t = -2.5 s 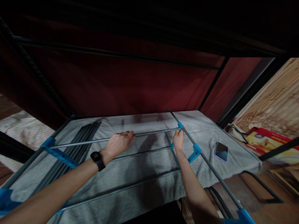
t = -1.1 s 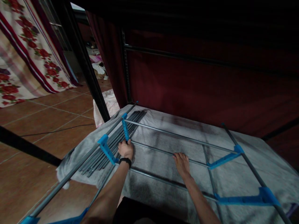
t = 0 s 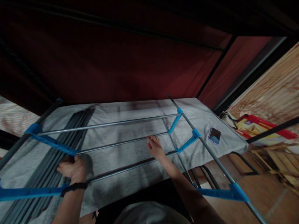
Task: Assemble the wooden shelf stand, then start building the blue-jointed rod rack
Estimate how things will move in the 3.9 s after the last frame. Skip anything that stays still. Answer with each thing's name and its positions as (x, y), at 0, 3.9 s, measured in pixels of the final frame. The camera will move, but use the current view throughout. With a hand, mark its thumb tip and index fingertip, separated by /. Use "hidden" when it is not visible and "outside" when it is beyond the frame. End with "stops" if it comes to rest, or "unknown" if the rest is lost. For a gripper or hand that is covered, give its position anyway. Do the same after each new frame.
metal rod rack frame with blue joints: (135, 165) (125, 170)
left hand: (79, 156)/(71, 158) (109, 172)/(110, 176)
right hand: (148, 144)/(147, 139) (113, 173)/(119, 176)

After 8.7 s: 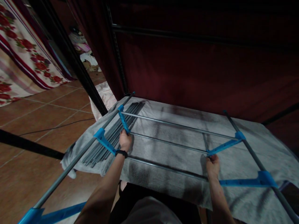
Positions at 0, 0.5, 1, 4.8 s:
left hand: (128, 135)/(128, 131) (129, 135)/(129, 130) (130, 135)/(127, 132) (131, 87)/(131, 89)

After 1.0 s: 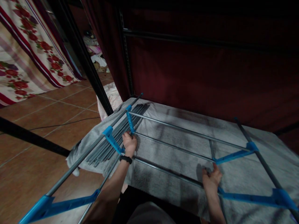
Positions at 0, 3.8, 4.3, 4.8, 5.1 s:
gray metal rod: hidden (137, 85) (170, 124) (162, 153) (166, 162)
left hand: (134, 137)/(131, 133) (138, 89)/(138, 91) (169, 128)/(168, 129) (160, 158)/(160, 155) (161, 166)/(162, 162)
right hand: (204, 169)/(211, 163) (194, 170)/(194, 163) (194, 170)/(192, 162) (197, 163)/(198, 158) (201, 165)/(203, 161)

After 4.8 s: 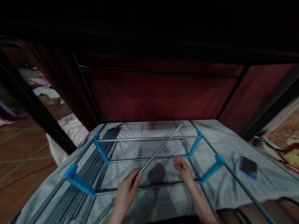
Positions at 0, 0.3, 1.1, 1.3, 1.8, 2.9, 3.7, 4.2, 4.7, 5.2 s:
gray metal rod: (143, 169) (150, 177) (156, 174) (150, 179) (154, 177) (152, 173) (148, 164) (149, 159) (149, 157) (148, 152)
left hand: (141, 175)/(142, 172) (144, 184)/(146, 179) (150, 181)/(151, 177) (151, 181)/(153, 178) (155, 180)/(154, 180) (153, 176)/(152, 175) (146, 166)/(147, 165) (144, 162)/(144, 160) (144, 159)/(144, 158) (144, 154)/(143, 152)
right hand: (176, 164)/(175, 159) (177, 164)/(178, 160) (189, 153)/(189, 153) (189, 158)/(190, 158) (189, 163)/(189, 163) (188, 166)/(188, 165) (183, 151)/(185, 153) (185, 146)/(186, 147) stops

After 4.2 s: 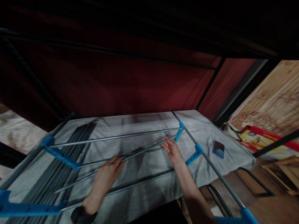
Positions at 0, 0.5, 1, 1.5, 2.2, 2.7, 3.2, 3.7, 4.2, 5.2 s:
metal rod rack frame with blue joints: (135, 184) (135, 184) (135, 184) (137, 184) (136, 184) (135, 183) (132, 186) (128, 190) stops
gray metal rod: (128, 158) (129, 156) (127, 152) (127, 149) (126, 148) (124, 148) (126, 148) (127, 149) (127, 149) (131, 148)
left hand: (122, 162)/(123, 160) (123, 160)/(123, 157) (122, 154)/(122, 152) (122, 153)/(122, 150) (122, 151)/(122, 149) (122, 151)/(122, 149) (120, 153)/(123, 150) (120, 153)/(123, 152) (113, 154)/(117, 146) (38, 157)/(58, 153)
right hand: (167, 139)/(168, 140) (167, 139)/(168, 139) (167, 139)/(168, 139) (176, 141)/(180, 135) (174, 143)/(179, 135) (174, 143)/(179, 134) (174, 143)/(180, 135) (158, 153)/(158, 149) (155, 141)/(155, 142) (155, 142)/(155, 142)

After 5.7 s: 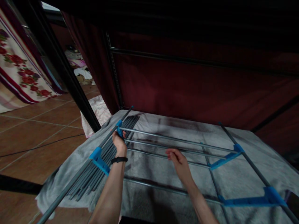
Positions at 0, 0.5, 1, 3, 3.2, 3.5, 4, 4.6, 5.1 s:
metal rod rack frame with blue joints: (159, 186) (153, 186) (155, 186) hidden hidden (153, 185) (154, 185) (156, 185) (156, 187)
right hand: (170, 153)/(166, 152) (132, 144)/(125, 139) (128, 144)/(122, 138) (118, 138)/(122, 136) (120, 136)/(122, 136) (119, 136)/(122, 135) (123, 139)/(123, 136) (123, 139)/(124, 138) (123, 139)/(122, 136)

